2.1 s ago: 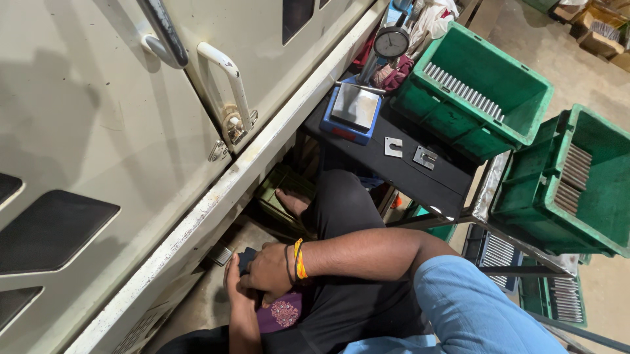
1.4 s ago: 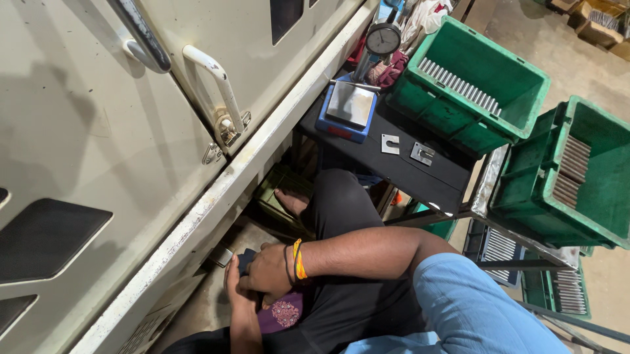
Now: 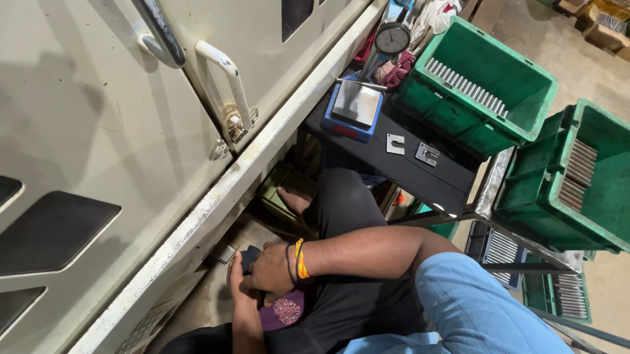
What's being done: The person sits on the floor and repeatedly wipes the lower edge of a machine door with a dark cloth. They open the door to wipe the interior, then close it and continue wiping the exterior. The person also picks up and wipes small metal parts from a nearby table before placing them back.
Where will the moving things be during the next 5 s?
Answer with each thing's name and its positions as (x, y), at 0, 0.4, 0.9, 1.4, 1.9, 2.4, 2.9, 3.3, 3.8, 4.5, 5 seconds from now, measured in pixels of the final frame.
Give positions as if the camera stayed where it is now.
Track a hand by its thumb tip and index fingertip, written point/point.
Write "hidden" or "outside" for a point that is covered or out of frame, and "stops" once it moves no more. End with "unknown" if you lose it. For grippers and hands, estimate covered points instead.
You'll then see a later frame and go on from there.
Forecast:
dark cloth: (249, 259) (245, 260) (236, 281) (240, 285) (242, 277) (242, 277) (243, 285) (249, 294) (257, 318) (262, 323) (257, 319)
left hand: (236, 254)/(249, 258) (230, 257)/(243, 253) (221, 277)/(232, 268) (229, 280)/(236, 273) (228, 275)/(238, 266) (227, 276)/(236, 269) (231, 277)/(243, 271) (239, 284)/(251, 278) (244, 294)/(254, 282) (241, 309)/(244, 289) (232, 316)/(233, 296)
right hand: (271, 307)/(247, 289) (267, 306)/(243, 286) (261, 313)/(238, 289) (266, 319)/(240, 298) (271, 311)/(245, 290) (270, 315)/(246, 291) (269, 326)/(244, 302) (269, 341)/(241, 320) outside/(244, 333) outside/(243, 344) outside/(237, 338)

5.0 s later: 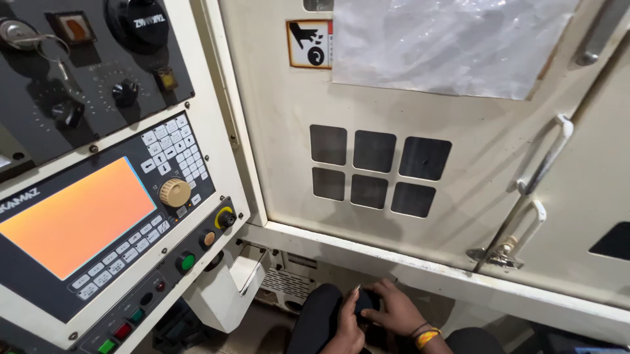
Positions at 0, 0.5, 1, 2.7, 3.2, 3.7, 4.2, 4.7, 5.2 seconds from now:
dark cloth: (366, 303) (385, 297) (429, 256) hidden (426, 192) (368, 176) (329, 167) (312, 160) (310, 159)
cream sliding machine door: (394, 120) (394, 120) (394, 120) hidden (377, 163) (305, 104) (261, 75) (253, 78) (259, 90)
dull unmachined metal rod: hidden hidden hidden outside outside (624, 303) (372, 145) (375, 136) (365, 130)
shiny-ended metal rod: hidden hidden hidden hidden hidden hidden (358, 117) (365, 127) (377, 134)
left hand: (353, 289)/(360, 287) (377, 281)/(380, 280) (435, 258)/(425, 249) unknown
right hand: (364, 311)/(365, 285) (388, 296)/(387, 273) (409, 304)/(417, 294) outside unknown

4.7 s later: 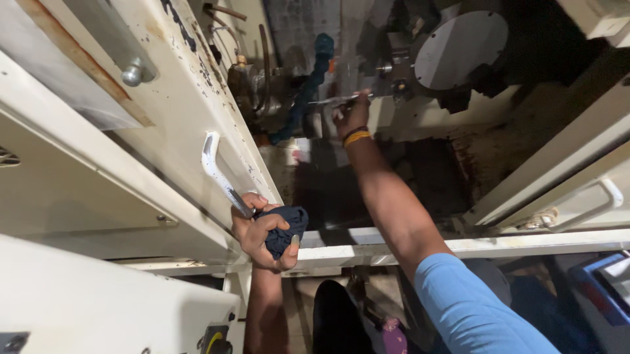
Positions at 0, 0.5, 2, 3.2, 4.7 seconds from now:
dark cloth: (283, 228) (281, 228) (293, 218) (566, 225) (608, 215)
cream sliding machine door: (148, 128) (168, 141) (222, 174) (378, 130) (468, 139)
dull unmachined metal rod: (345, 106) (330, 103) hidden hidden hidden
shiny-ended metal rod: (330, 100) (348, 109) hidden hidden outside
left hand: (297, 245)/(283, 223) (292, 243)/(281, 223) (304, 210)/(295, 203) (588, 235)/(579, 215) (626, 213)/(620, 207)
right hand: (367, 90)/(353, 96) (363, 92)/(352, 96) outside/(252, 338) (370, 279)/(376, 271) outside

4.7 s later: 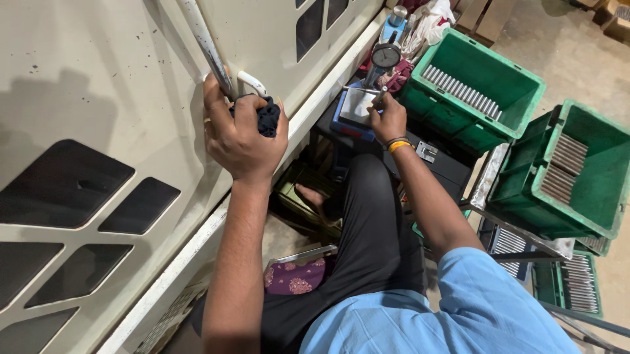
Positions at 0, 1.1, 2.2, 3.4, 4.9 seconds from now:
cream sliding machine door: (93, 157) (98, 137) (190, 161) stops
shiny-ended metal rod: (380, 96) (366, 91) (385, 94) stops
shiny-ended metal rod: (362, 89) hidden (408, 141) (406, 176) (401, 175)
light U-slot snap gauge: hidden hidden (401, 154) (396, 175) (392, 181)
left hand: (274, 104)/(259, 107) (278, 106)/(260, 110) (386, 175)/(394, 185) (385, 171)/(394, 177) (384, 176)/(394, 181)
right hand: (370, 109)/(376, 102) (368, 96)/(374, 88) (403, 168)/(412, 150) (409, 182)/(408, 184) (407, 180)/(404, 181)

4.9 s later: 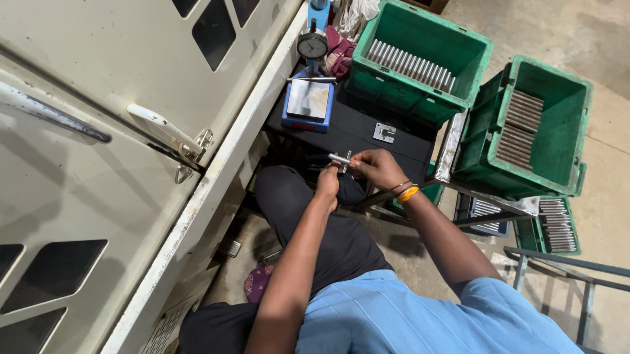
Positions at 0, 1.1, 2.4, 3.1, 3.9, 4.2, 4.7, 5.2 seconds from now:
shiny-ended metal rod: (345, 160) (353, 170) (369, 121) (387, 126) (369, 151) (357, 147) (346, 158) (346, 158)
light U-slot snap gauge: (344, 164) (348, 160) (356, 136) (363, 126) stops
dark grey snap gauge: (385, 133) (385, 133) hidden (379, 136) (363, 167) (345, 162) stops
left hand: (336, 161)/(347, 164) (337, 157)/(347, 162) (345, 159)/(352, 168) (347, 164)/(349, 171) (348, 155)/(351, 166) (338, 154)/(350, 162) stops
right hand: (353, 163)/(351, 164) (342, 174)/(345, 171) (362, 130)/(370, 134) (383, 147)/(396, 125) (366, 159)/(371, 169) (361, 152)/(365, 160) (357, 158)/(357, 157) (355, 159)/(357, 159)

